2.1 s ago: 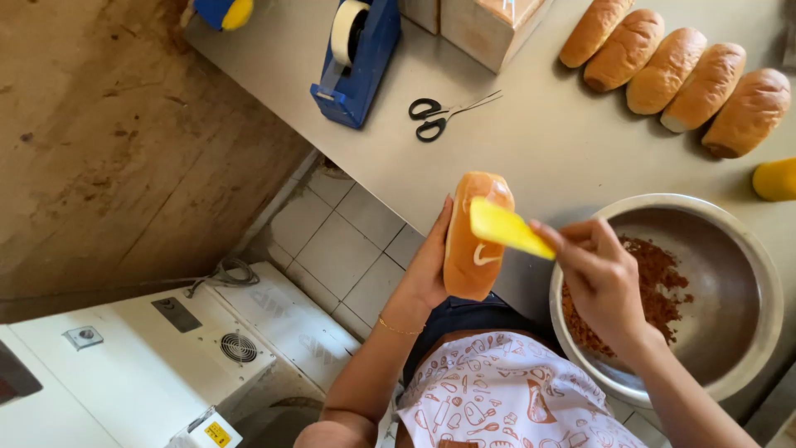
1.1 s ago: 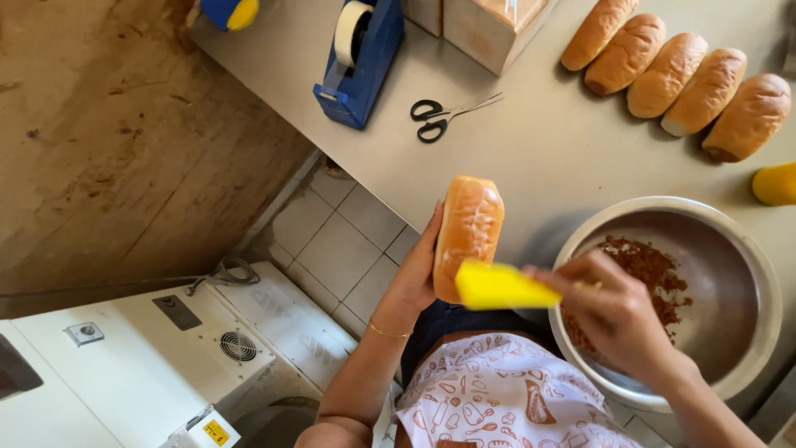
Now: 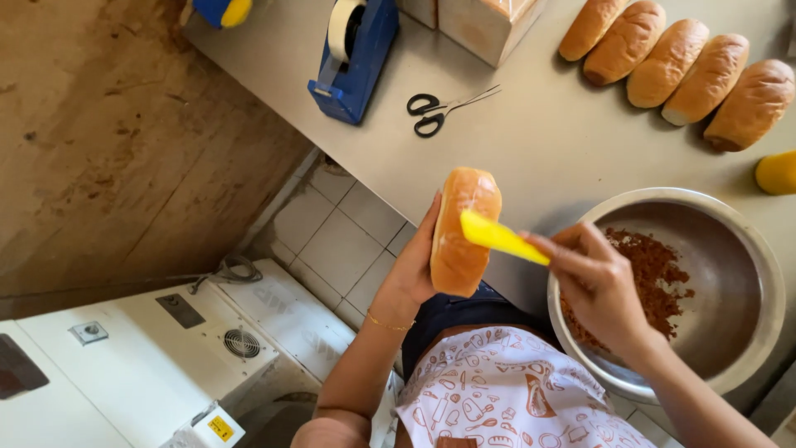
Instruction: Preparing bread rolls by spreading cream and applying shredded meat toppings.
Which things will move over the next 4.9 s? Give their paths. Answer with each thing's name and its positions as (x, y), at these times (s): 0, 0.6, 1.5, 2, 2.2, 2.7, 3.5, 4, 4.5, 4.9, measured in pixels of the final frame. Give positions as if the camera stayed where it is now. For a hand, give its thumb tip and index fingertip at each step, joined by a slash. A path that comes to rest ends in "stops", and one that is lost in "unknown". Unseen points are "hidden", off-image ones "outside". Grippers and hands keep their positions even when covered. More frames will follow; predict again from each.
oblong bread roll: (465, 231) (467, 238) (476, 241) (471, 246) (480, 245) (475, 250) (467, 246) (481, 244) (480, 248) (430, 226)
yellow plastic spatula: (535, 250) (587, 257) (585, 262) (598, 227) (586, 251) (637, 219) (613, 206) (579, 242) (555, 240) (592, 231)
left hand: (438, 197)/(475, 204) (449, 203)/(481, 210) (458, 208)/(492, 222) (448, 201)/(505, 230) (461, 210)/(499, 232) (463, 217)/(494, 234) (456, 225)/(479, 238) (458, 216)/(486, 231) (463, 213)/(495, 233) (407, 198)/(458, 198)
right hand: (553, 269)/(523, 242) (597, 263)/(578, 245) (579, 257)/(552, 251) (589, 225)/(618, 212) (577, 239)/(583, 227) (649, 219)/(623, 198) (631, 215)/(600, 192) (574, 236)/(582, 224) (575, 251)/(553, 238) (612, 242)/(596, 210)

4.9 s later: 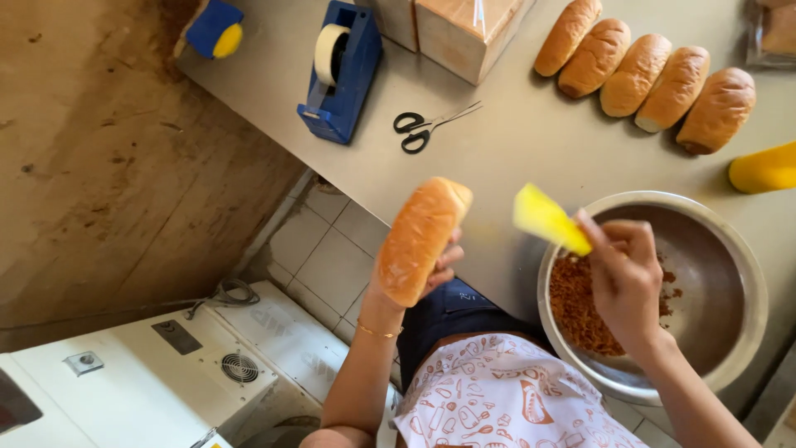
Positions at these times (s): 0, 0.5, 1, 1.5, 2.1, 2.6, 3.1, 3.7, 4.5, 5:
oblong bread roll: (422, 240) (405, 246) (531, 260) (525, 262) (567, 280) (601, 295) (607, 302) (611, 305) (605, 301) (597, 302)
yellow plastic spatula: (577, 238) (461, 207) stops
left hand: (398, 214)/(448, 212) (378, 237)/(410, 227) (506, 222)/(545, 236) (498, 241)/(523, 241) (539, 255)/(559, 257) (585, 269)/(586, 267) (591, 278)/(591, 273) (593, 282)/(601, 276) (583, 279)/(593, 269) (573, 282)/(585, 270)
right hand: (598, 247)/(579, 217) (470, 233)/(479, 214) (623, 280)/(640, 255) (588, 310)/(599, 290) (649, 293)/(650, 272) (664, 300)/(651, 262) (658, 297)/(651, 267) (666, 288)/(650, 272) (643, 305)/(627, 289) (639, 294)/(634, 287)

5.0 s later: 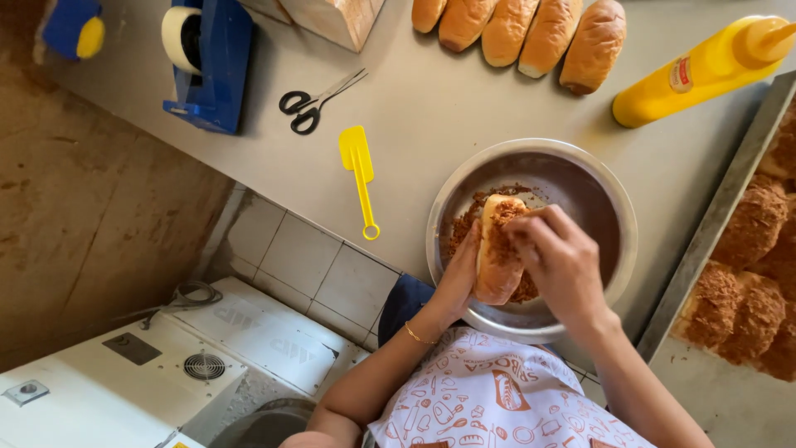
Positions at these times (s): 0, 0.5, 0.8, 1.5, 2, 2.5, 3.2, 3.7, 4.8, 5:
oblong bread roll: (501, 249) (499, 249) (486, 236) (491, 235) (496, 237) (496, 240) (498, 248) (496, 233) (502, 250) (505, 253)
left hand: (473, 232)/(490, 218) (473, 223)/(498, 220) (458, 210)/(481, 207) (466, 213)/(488, 211) (466, 227)/(480, 214) (465, 222)/(482, 211) (465, 222)/(494, 222) (462, 214)/(484, 205) (476, 230)/(488, 218) (472, 236)/(484, 224)
right hand: (515, 237)/(508, 230) (505, 228)/(521, 206) (549, 219)/(551, 200) (519, 246)/(519, 232) (516, 249)/(509, 238) (498, 249)/(492, 225) (534, 232)/(530, 226) (514, 259)/(500, 249) (526, 216)/(532, 204) (515, 214)/(524, 185)

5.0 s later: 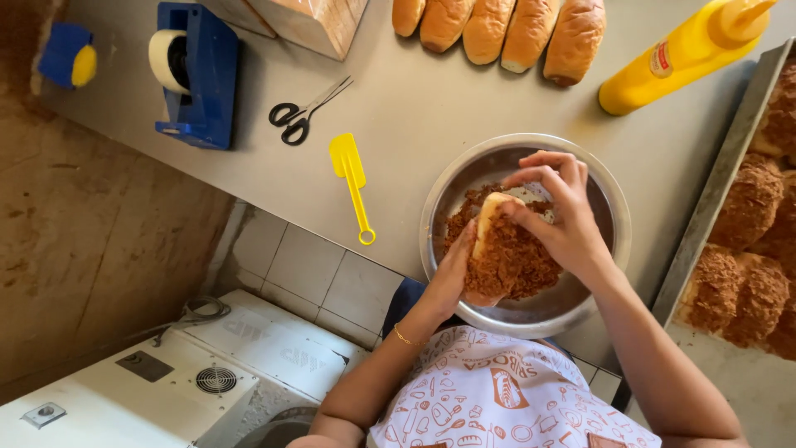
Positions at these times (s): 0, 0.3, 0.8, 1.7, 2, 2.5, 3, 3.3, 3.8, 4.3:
oblong bread roll: (498, 249) (494, 251) (495, 256) (487, 230) (487, 219) stops
left hand: (463, 235)/(476, 221) (464, 233)/(476, 219) (476, 231)/(496, 220) (461, 203)/(484, 203) (461, 194)/(485, 195) (461, 197)/(486, 199) (463, 196)/(485, 200) (462, 196)/(486, 199) (459, 198)/(482, 194) (456, 199)/(478, 196)
right hand: (499, 211)/(505, 182) (487, 239)/(493, 176) (502, 216)/(507, 153) (508, 275)/(501, 238) (530, 257)/(528, 245) (529, 255)/(502, 225) (514, 252)/(510, 241) (510, 249)/(502, 239) (524, 247)/(520, 235) (518, 251)/(508, 246)

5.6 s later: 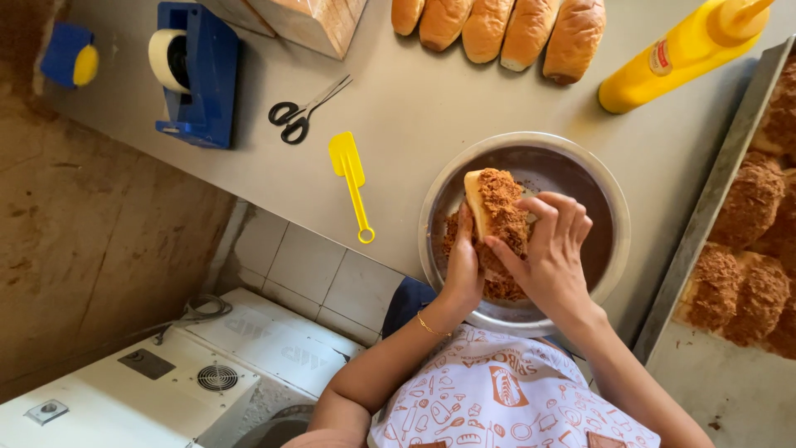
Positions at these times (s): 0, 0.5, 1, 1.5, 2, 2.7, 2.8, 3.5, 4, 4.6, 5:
oblong bread roll: (498, 223) (504, 230) (497, 223) (495, 222) (490, 220) (497, 231) (497, 232) (498, 215) (496, 209) stops
left hand: (467, 207)/(464, 194) (471, 216)/(471, 202) (464, 201)/(486, 196) (462, 200)/(487, 202) (459, 193)/(489, 194) (464, 205)/(491, 207) (463, 204)/(492, 208) (467, 191)/(495, 192) (465, 186)/(488, 194) (466, 186)/(484, 193) (474, 183)/(495, 190)
right hand: (487, 241)/(519, 203) (487, 215)/(529, 159) (486, 251)/(528, 171) (525, 240)/(523, 230) (524, 247)/(510, 242) (502, 232)/(545, 192) (507, 228)/(546, 188) (521, 231)/(513, 221) (513, 238)/(510, 234) (508, 241)/(506, 238) (505, 230)/(526, 190)

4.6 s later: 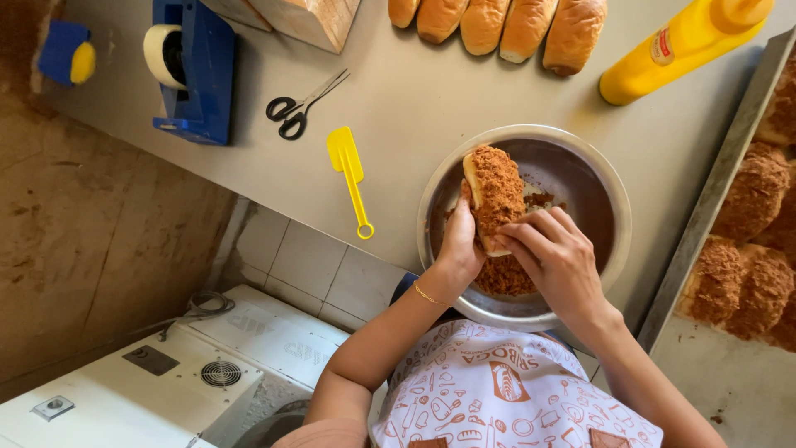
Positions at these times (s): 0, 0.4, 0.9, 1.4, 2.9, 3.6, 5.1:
oblong bread roll: (495, 200) (500, 202) (497, 202) (508, 213) (502, 234) (505, 205) (522, 194)
left hand: (464, 181)/(483, 188) (471, 177)/(493, 185) (470, 175)/(497, 183) (476, 191)/(490, 189) (479, 202)/(502, 199) (470, 176)/(498, 179) (517, 264)/(478, 153)
right hand: (506, 236)/(503, 233) (502, 225)/(523, 185) (497, 258)/(538, 187) (494, 247)/(544, 174) (509, 176)/(542, 115) (517, 266)/(570, 216) (520, 258)/(598, 204)

